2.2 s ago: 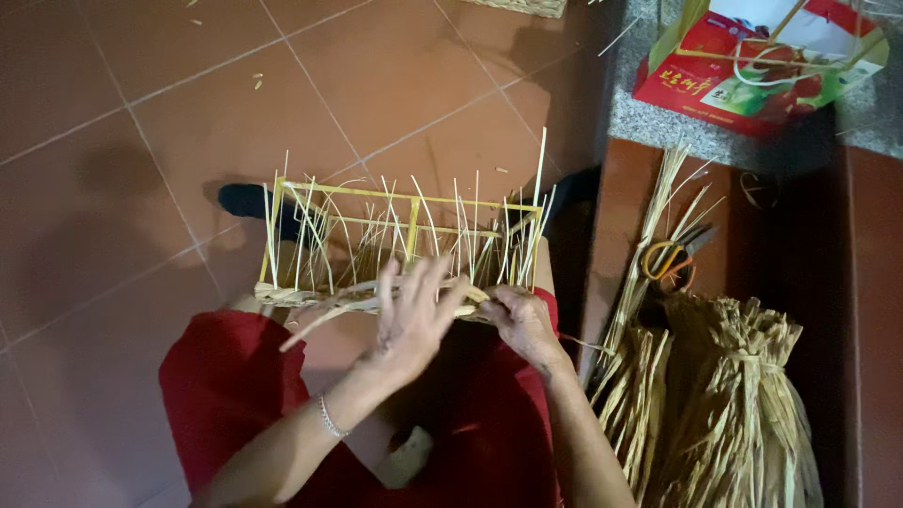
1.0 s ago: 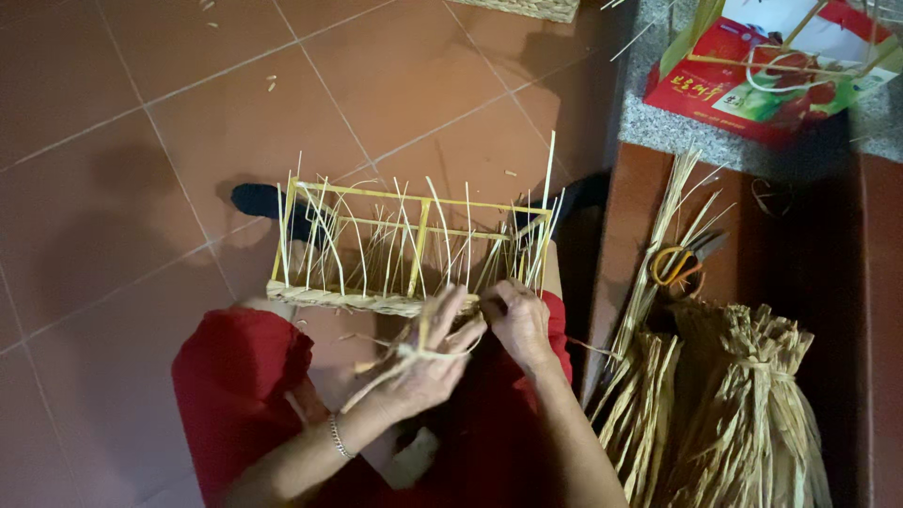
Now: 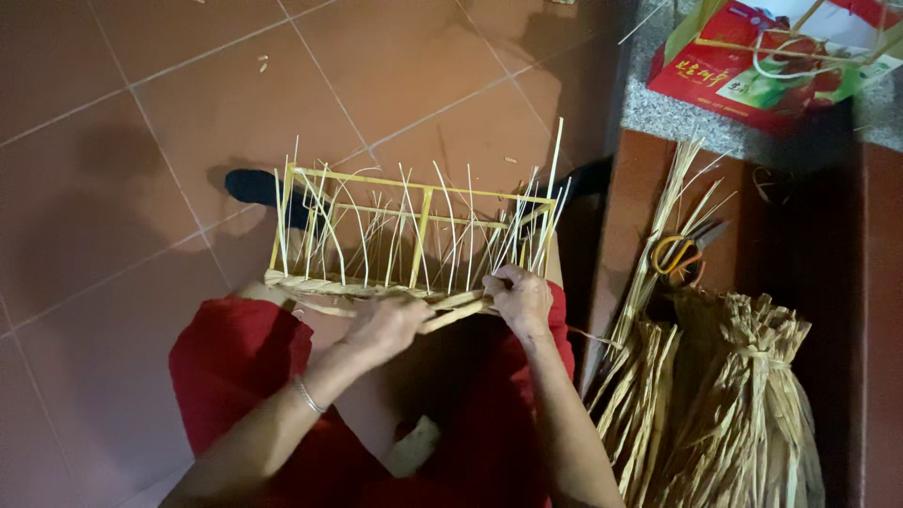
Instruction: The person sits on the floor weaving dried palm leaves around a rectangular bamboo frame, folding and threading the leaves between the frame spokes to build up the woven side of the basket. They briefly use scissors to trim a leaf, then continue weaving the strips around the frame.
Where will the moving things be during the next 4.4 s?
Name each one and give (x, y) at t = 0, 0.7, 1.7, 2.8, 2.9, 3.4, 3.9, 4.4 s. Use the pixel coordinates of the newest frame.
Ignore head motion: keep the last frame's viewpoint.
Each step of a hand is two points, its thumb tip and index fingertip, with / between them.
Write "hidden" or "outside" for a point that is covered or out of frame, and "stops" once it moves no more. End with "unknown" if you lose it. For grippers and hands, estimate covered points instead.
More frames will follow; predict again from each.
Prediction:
narrow dried palm leaf strand: (416, 326) (420, 327) (429, 330) (424, 257) (426, 260) (408, 269) (404, 296) (401, 301)
left hand: (424, 310)/(410, 322) (404, 278)/(390, 284) (399, 294)/(388, 300) (460, 309)/(474, 293) (456, 298)/(463, 288) (441, 282)/(459, 299) (442, 297)/(433, 290) (431, 299)/(423, 298)
right hand: (483, 275)/(492, 274) (495, 328)/(505, 290) (498, 286)/(508, 292) (487, 296)/(488, 290) (488, 297)/(487, 293) (481, 294)/(480, 288) (472, 303)/(469, 292) (467, 284)/(472, 275)

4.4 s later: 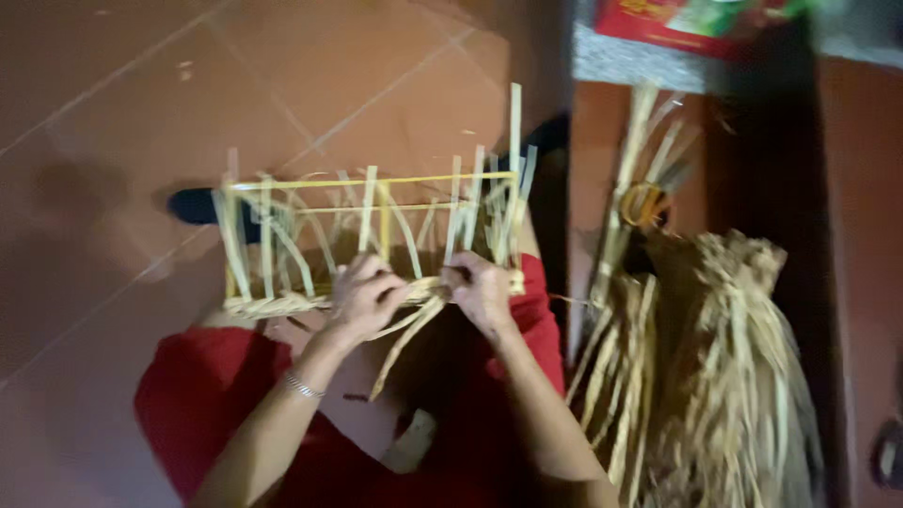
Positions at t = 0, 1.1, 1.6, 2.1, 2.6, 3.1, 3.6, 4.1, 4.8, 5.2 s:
rectangular basket frame with spokes and woven edge: (375, 240) (375, 239) (375, 239) (375, 239) (388, 235) stops
long wide dried palm leaf strip: hidden (574, 365) (466, 342) (46, 305) (314, 285) (304, 286) stops
dried palm leaf strip: hidden (592, 367) (588, 358) (642, 337) (644, 329) stops
left hand: (411, 289)/(402, 289) (442, 317)/(441, 303) (397, 281)/(419, 285) outside (428, 280)/(427, 273) (458, 281)/(451, 279) (446, 297)/(442, 278) (425, 320)/(420, 316) (424, 269)/(432, 255) (429, 254)/(431, 252)
right hand: (445, 267)/(448, 258) (571, 325)/(573, 329) (575, 318)/(575, 315) (597, 320)/(610, 308) (458, 272)/(462, 258) (473, 293)/(473, 286) (463, 259)/(469, 239) (459, 263)/(449, 255) (456, 268)/(450, 263) (452, 262)/(453, 259)

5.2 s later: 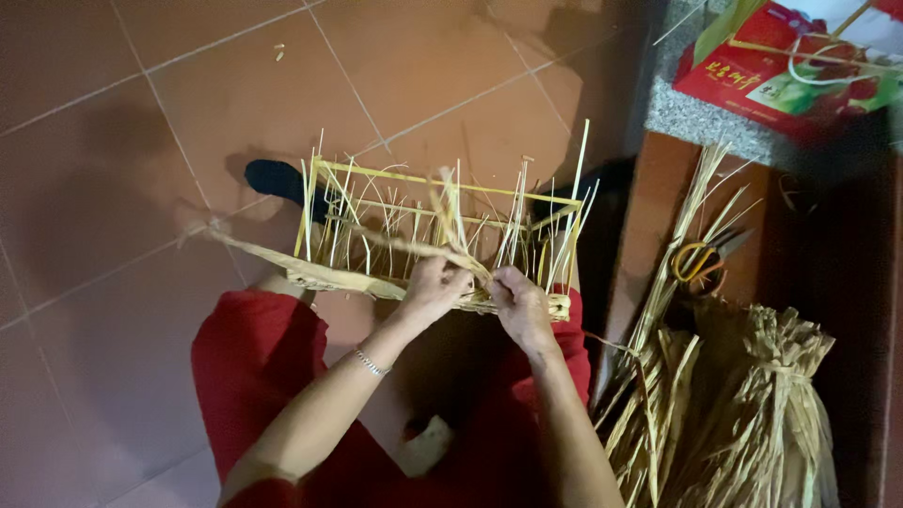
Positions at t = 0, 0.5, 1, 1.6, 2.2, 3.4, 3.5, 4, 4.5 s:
long wide dried palm leaf strip: (346, 278) (346, 279) (335, 333) (331, 332) (329, 314) (395, 201) (389, 201) (381, 206) (353, 226)
left hand: (469, 269)/(470, 267) (487, 263)/(491, 244) (459, 301)/(474, 308) (434, 320)/(435, 310) (400, 298)/(401, 272) (439, 293)/(450, 284) (447, 279)/(442, 281) (426, 265)/(441, 277) (430, 286)/(432, 254)
right hand: (489, 280)/(491, 278) (489, 280)/(489, 281) (479, 289)/(479, 276) (476, 274)/(484, 273) (476, 273)/(495, 249) (478, 281)/(483, 284) (479, 282)/(482, 282) (472, 279)/(471, 274) (467, 288)/(465, 276)

